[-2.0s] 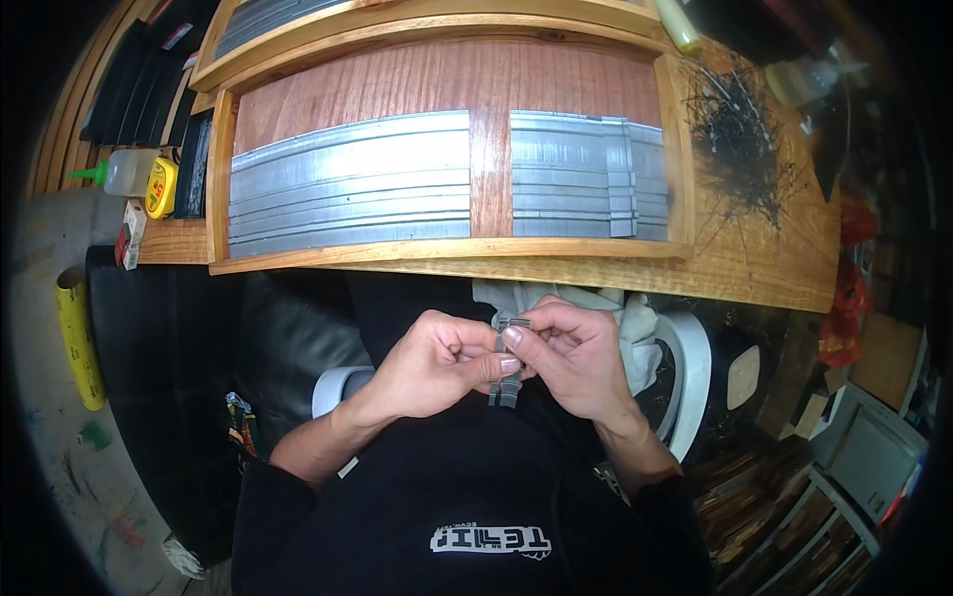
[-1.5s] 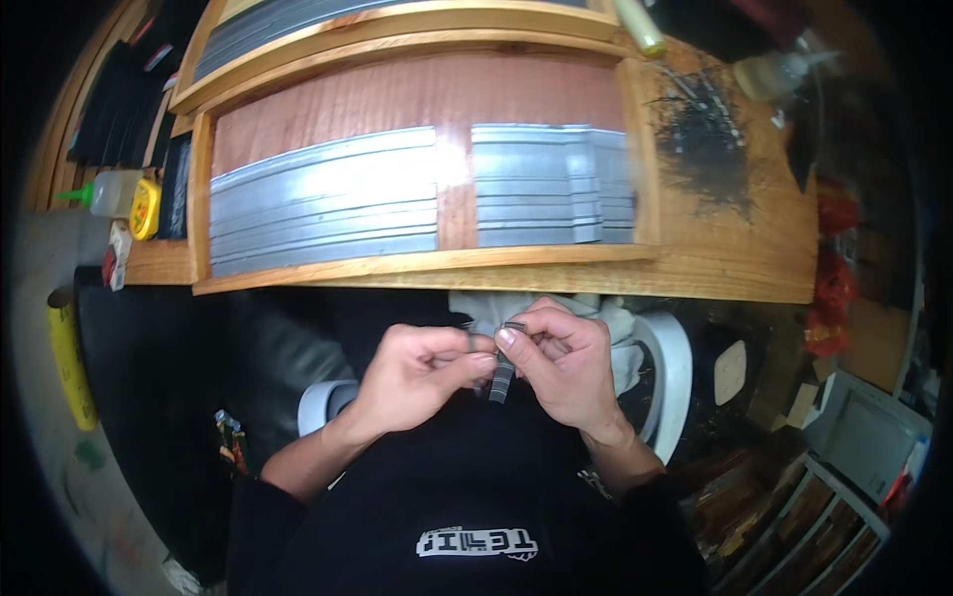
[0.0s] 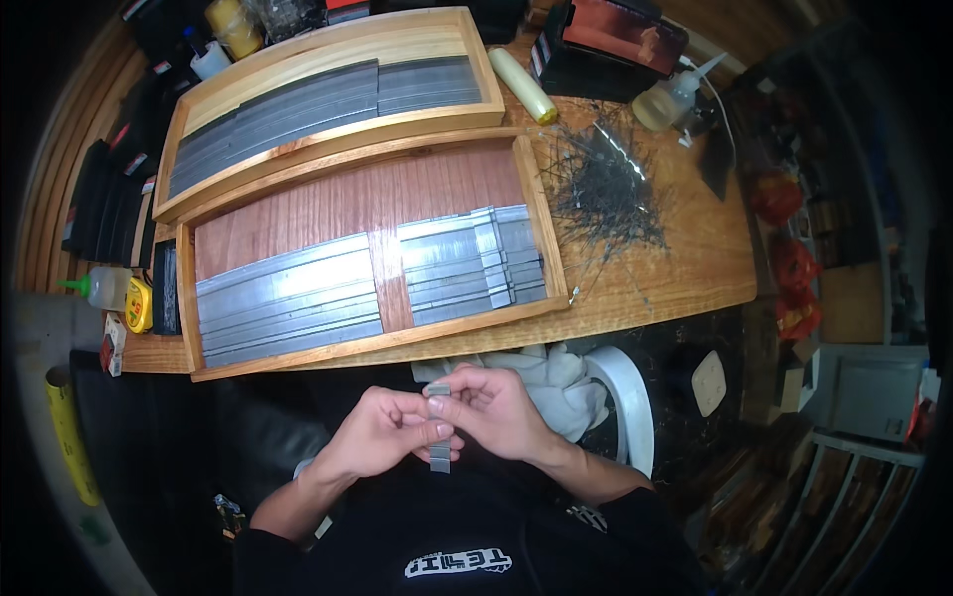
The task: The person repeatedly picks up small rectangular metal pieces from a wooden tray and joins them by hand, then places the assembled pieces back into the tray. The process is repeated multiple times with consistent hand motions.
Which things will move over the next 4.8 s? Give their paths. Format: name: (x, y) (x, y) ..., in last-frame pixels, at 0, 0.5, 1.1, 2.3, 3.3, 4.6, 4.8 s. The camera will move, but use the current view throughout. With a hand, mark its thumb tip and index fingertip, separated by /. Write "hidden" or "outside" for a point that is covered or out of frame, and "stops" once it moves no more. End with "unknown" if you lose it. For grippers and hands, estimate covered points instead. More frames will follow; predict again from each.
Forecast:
stack of small grey metal pieces: (439, 428) (439, 419) (437, 425) (424, 408) stops
left hand: (446, 421)/(456, 416) (447, 414)/(457, 409) (445, 421)/(456, 417) (432, 400)/(443, 400) unknown
right hand: (435, 401)/(424, 393) (431, 391)/(422, 386) (428, 399)/(417, 388) (420, 380)/(411, 389) stops

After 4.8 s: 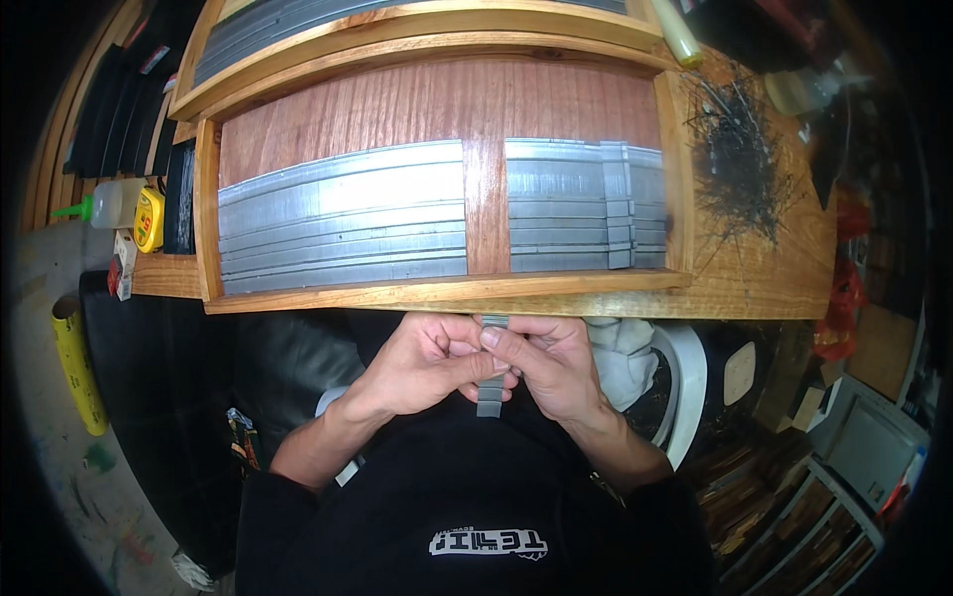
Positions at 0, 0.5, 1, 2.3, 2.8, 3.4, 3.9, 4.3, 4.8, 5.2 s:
stack of small grey metal pieces: (491, 367) (489, 375) (486, 387) (487, 391) (488, 392) (489, 397) (488, 397) (488, 396) (479, 383) (494, 380)
left hand: (503, 358)/(512, 360) (498, 373)/(509, 369) (496, 386)/(507, 379) (498, 391)/(511, 382) (497, 392)/(508, 386) (501, 396)/(507, 397) (502, 397)/(508, 397) (500, 395)/(509, 392) (492, 383)/(496, 386) (506, 389)/(516, 378)
right hand: (491, 335)/(474, 333) (495, 349)/(481, 331) (501, 366)/(498, 331) (501, 368)/(504, 338) (502, 369)/(505, 339) (501, 372)/(508, 350) (502, 371)/(511, 353) (505, 366)/(500, 350) (583, 350)/(578, 343) (617, 352)/(616, 343)

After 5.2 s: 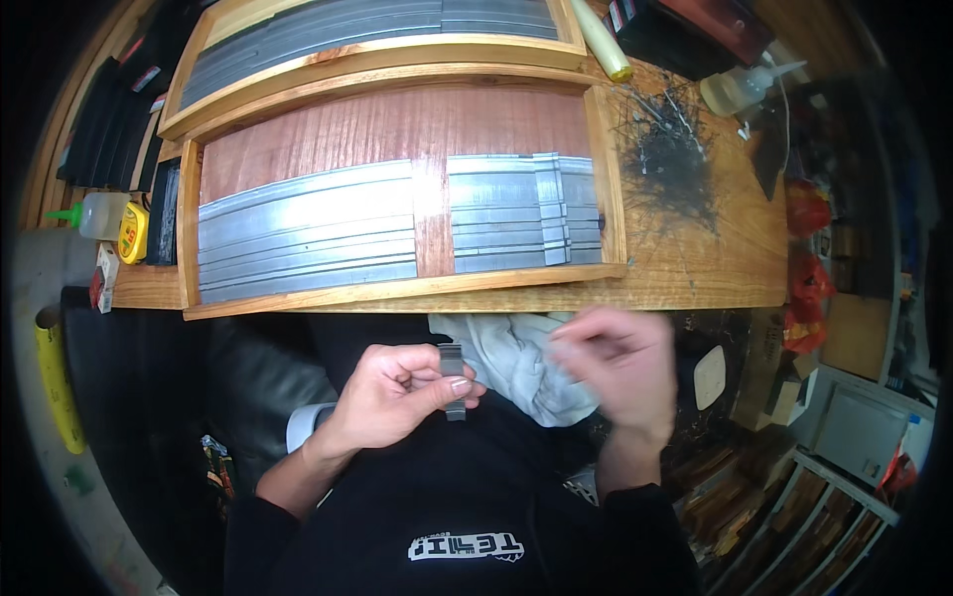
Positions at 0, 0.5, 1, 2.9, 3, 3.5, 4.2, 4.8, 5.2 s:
stack of small grey metal pieces: (453, 380) (465, 376) (454, 386) (448, 391) (449, 391) (450, 392) (453, 370) (456, 326) (461, 199)
left hand: (464, 388)/(474, 378) (460, 368)/(470, 343) (465, 379)/(476, 374) (459, 389)/(471, 382) (459, 389)/(471, 383) (461, 391)/(464, 398) (464, 372)/(472, 368) (459, 334)/(469, 310) (458, 330)/(472, 310)
right hand: (564, 343)/(563, 335) (457, 390)/(454, 367) (459, 359)/(448, 348) (463, 364)/(465, 341) (463, 363)/(465, 341) (465, 361)/(463, 356) (702, 274)/(698, 272) (472, 340)/(470, 327) (458, 350)/(442, 327)

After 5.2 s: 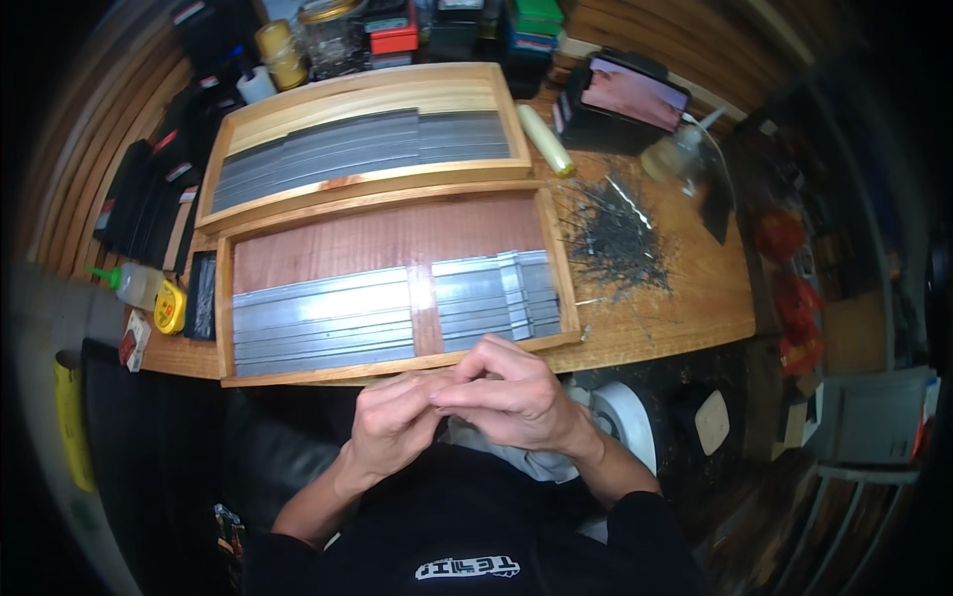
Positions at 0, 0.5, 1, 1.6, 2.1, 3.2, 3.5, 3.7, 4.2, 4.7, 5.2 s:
stack of small grey metal pieces: (443, 296) (442, 201) (443, 136) (428, 141) (417, 139) hidden hidden hidden hidden hidden hidden
thin shiny metal strip: hidden hidden hidden hidden hidden (411, 278) (402, 271) (396, 281) (418, 278) (434, 309) (428, 312)
left hand: (449, 396)/(459, 379) (454, 360)/(453, 319) (412, 195)/(400, 125) (450, 211)/(429, 117) (428, 201)/(405, 123) (414, 354)/(408, 316) (417, 299)/(415, 285) (406, 296)/(405, 294) (399, 300)/(390, 271) (422, 353)/(417, 305) (403, 308)/(368, 263)
right hand: (450, 408)/(435, 390) (433, 337)/(418, 322) (433, 95)/(435, 93) (436, 99)/(441, 100) (442, 136)/(444, 143) (406, 218)/(404, 234) (409, 238)/(403, 246) (424, 257)/(424, 254) (455, 295)/(453, 290) (458, 305)/(456, 300) (455, 309)/(452, 305)

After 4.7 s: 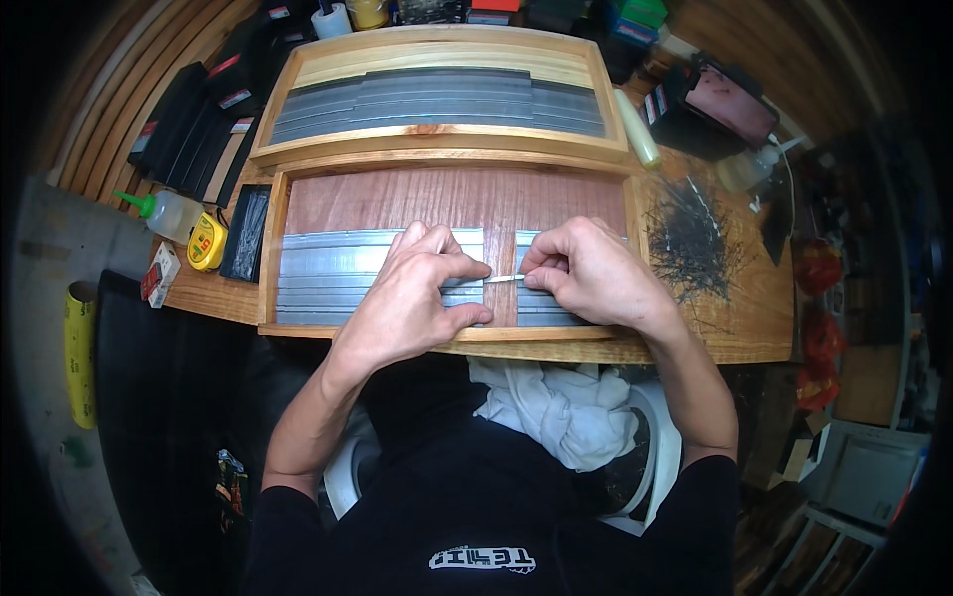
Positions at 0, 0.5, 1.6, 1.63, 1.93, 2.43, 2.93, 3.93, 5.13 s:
stack of small grey metal pieces: hidden (469, 276) (501, 416) (505, 420) (513, 406) (513, 401) (517, 395) (505, 404) hidden
left hand: (488, 324)/(489, 272) (480, 273)/(445, 220) (513, 408)/(518, 397) (519, 415)/(524, 404) (527, 406)/(531, 396) (525, 396)/(530, 395) (511, 407)/(525, 392) (515, 394)/(524, 393) (496, 428)/(507, 414)
right hand: (533, 278)/(530, 273) (532, 282)/(528, 277) (515, 461)/(512, 450) (518, 465)/(513, 455) (497, 463)/(496, 448) (499, 451)/(500, 438) (512, 411)/(518, 378) (505, 378)/(496, 376) (492, 426)/(493, 413)

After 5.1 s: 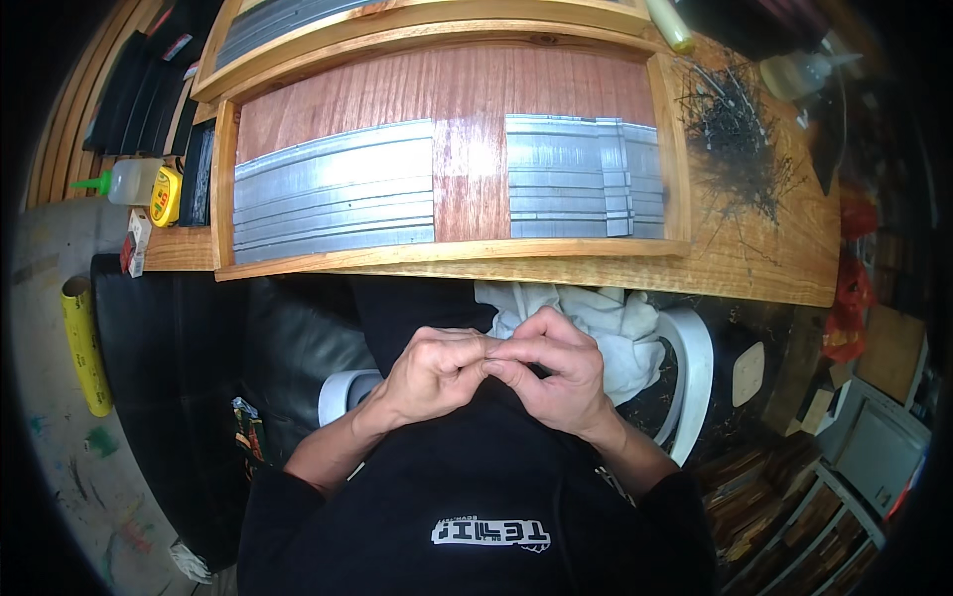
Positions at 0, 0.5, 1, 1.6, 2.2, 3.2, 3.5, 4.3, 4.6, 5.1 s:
left hand: (498, 363)/(510, 347) (513, 365)/(524, 354) (506, 362)/(515, 352) (504, 363)/(515, 346) (507, 363)/(520, 341) (522, 342)/(542, 311) (540, 338)/(567, 303) (517, 342)/(527, 342) (514, 325)/(523, 326) (500, 355)/(503, 335)
right hand: (490, 363)/(490, 348) (547, 313)/(523, 335) (501, 361)/(501, 343) (499, 363)/(497, 345) (499, 362)/(504, 345) (754, 273)/(779, 254) (666, 325)/(672, 317) (513, 326)/(497, 319) (505, 305)/(493, 302) (491, 353)/(487, 337)

